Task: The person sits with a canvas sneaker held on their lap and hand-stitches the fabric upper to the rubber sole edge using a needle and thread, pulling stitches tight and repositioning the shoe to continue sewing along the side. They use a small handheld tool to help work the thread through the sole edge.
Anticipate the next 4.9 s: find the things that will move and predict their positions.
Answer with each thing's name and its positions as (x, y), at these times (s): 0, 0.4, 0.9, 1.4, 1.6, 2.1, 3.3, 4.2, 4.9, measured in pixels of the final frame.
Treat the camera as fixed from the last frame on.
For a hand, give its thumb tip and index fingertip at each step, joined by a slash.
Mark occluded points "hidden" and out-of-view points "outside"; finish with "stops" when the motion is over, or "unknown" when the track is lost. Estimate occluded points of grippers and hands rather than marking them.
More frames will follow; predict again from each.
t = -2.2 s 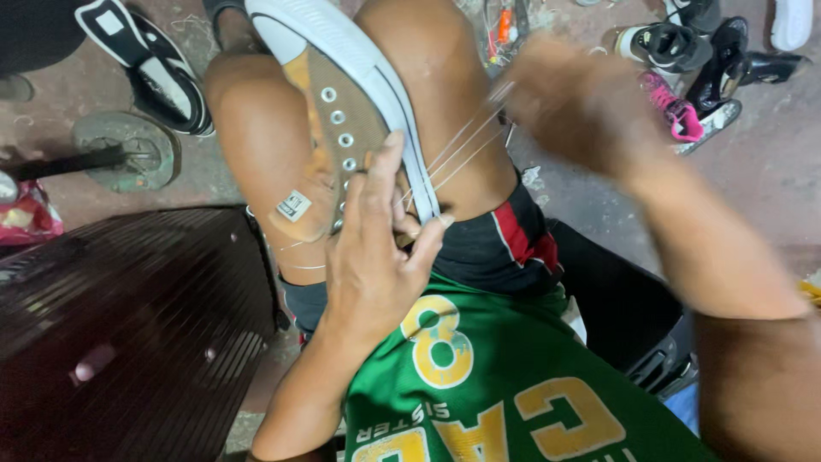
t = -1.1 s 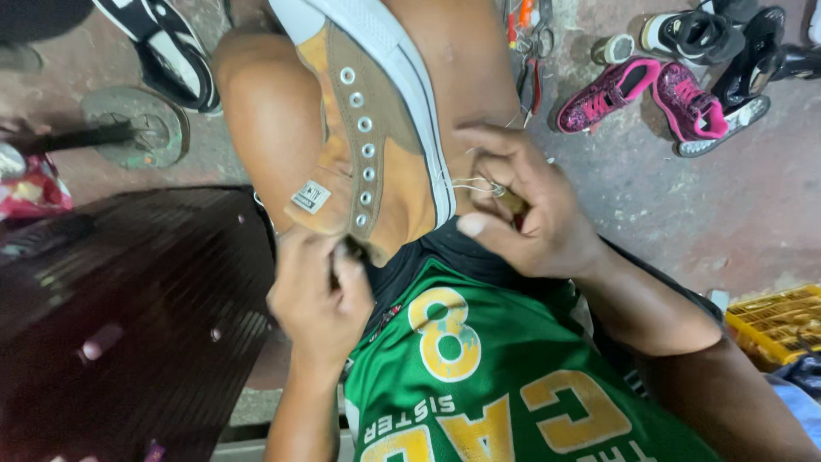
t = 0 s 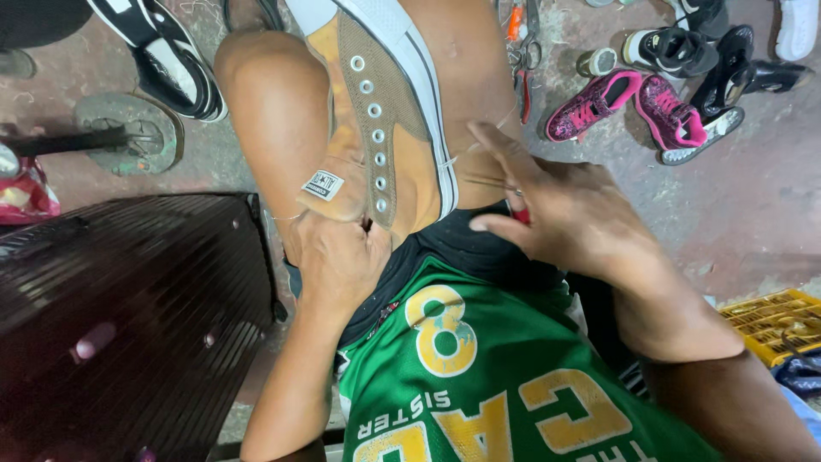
tan canvas sneaker: (385, 126) (382, 128) (386, 127) (378, 104) (363, 83) (380, 111) (371, 142) (394, 128) (395, 133)
small stitching awl: (508, 193) (485, 175) (508, 165) (475, 100) (455, 67) (481, 49) (495, 185) hidden (506, 117)
white sewing thread: (455, 158) (510, 125) (506, 101) (501, 69) (437, 109) (288, 200) (533, 121) (489, 167) (519, 91)
left hand: (379, 209)/(371, 194) (369, 214)/(353, 235) (403, 207)/(403, 191) (412, 175)/(395, 172) (410, 152)/(378, 143) (384, 202)/(377, 157) (406, 219)/(390, 185) (369, 270)/(388, 225) (419, 198)/(395, 166)
right hand: (476, 227)/(483, 110) (449, 201)/(467, 162) (505, 122)/(500, 140) (440, 92)/(450, 123) (421, 52)/(432, 82) (453, 55)/(456, 90) (458, 193)/(476, 188) (521, 149)/(525, 167) (485, 125)/(494, 153)

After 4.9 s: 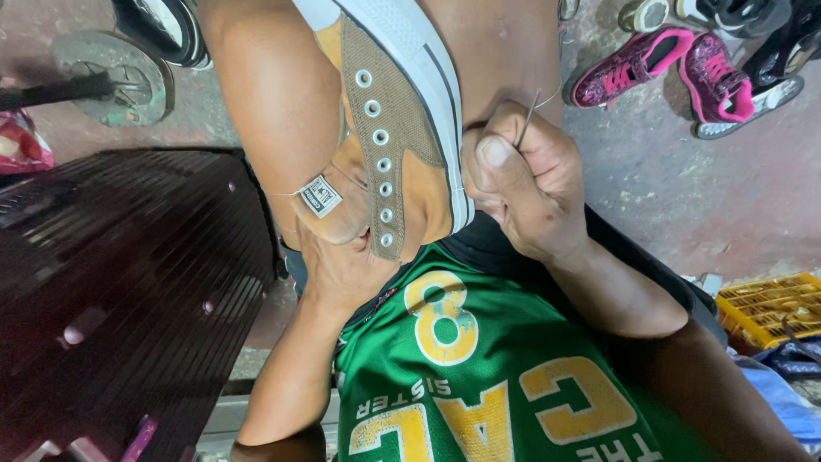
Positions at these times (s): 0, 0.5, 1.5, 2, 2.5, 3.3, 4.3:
small stitching awl: (522, 135) (607, 153) (537, 199) (537, 203) (538, 207) (549, 218) (519, 226)
white sewing thread: (541, 104) (509, 164) (500, 168) (505, 181) (509, 192) (512, 138) (512, 138)
left hand: (415, 210)/(390, 172) (379, 287)/(394, 219) (453, 222)/(428, 199) (431, 220)/(415, 200) (448, 232)/(411, 188) (420, 210)/(397, 182) (418, 210)/(399, 185)
right hand: (495, 145)/(503, 174) (637, 95)/(586, 85) (537, 140)/(531, 157) (489, 116)/(479, 134) (492, 208)/(491, 185) (509, 206)/(493, 182) (495, 211)/(465, 184)

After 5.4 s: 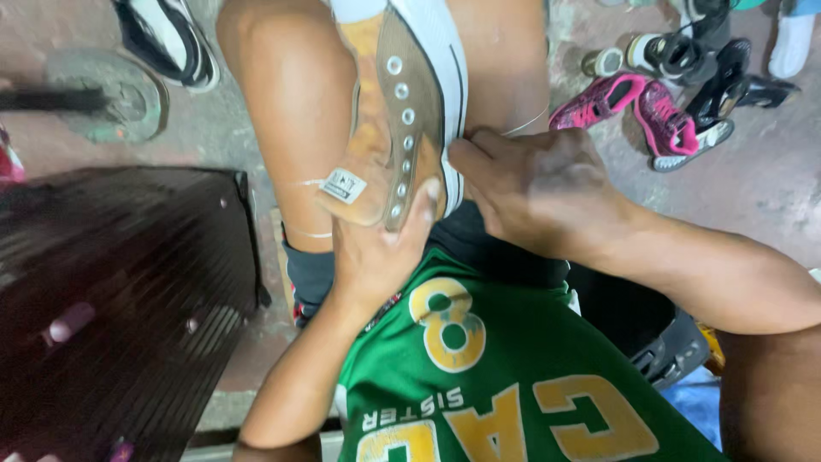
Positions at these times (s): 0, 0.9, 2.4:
tan canvas sneaker: (404, 113) (433, 132) (413, 117)
white sewing thread: (523, 126) (390, 238) (518, 130)
left hand: (430, 189)/(410, 156) (365, 273)/(349, 273) (421, 203)/(418, 192)
right hand: (474, 171)/(476, 165) (520, 175)/(513, 164) (527, 178)/(505, 160)

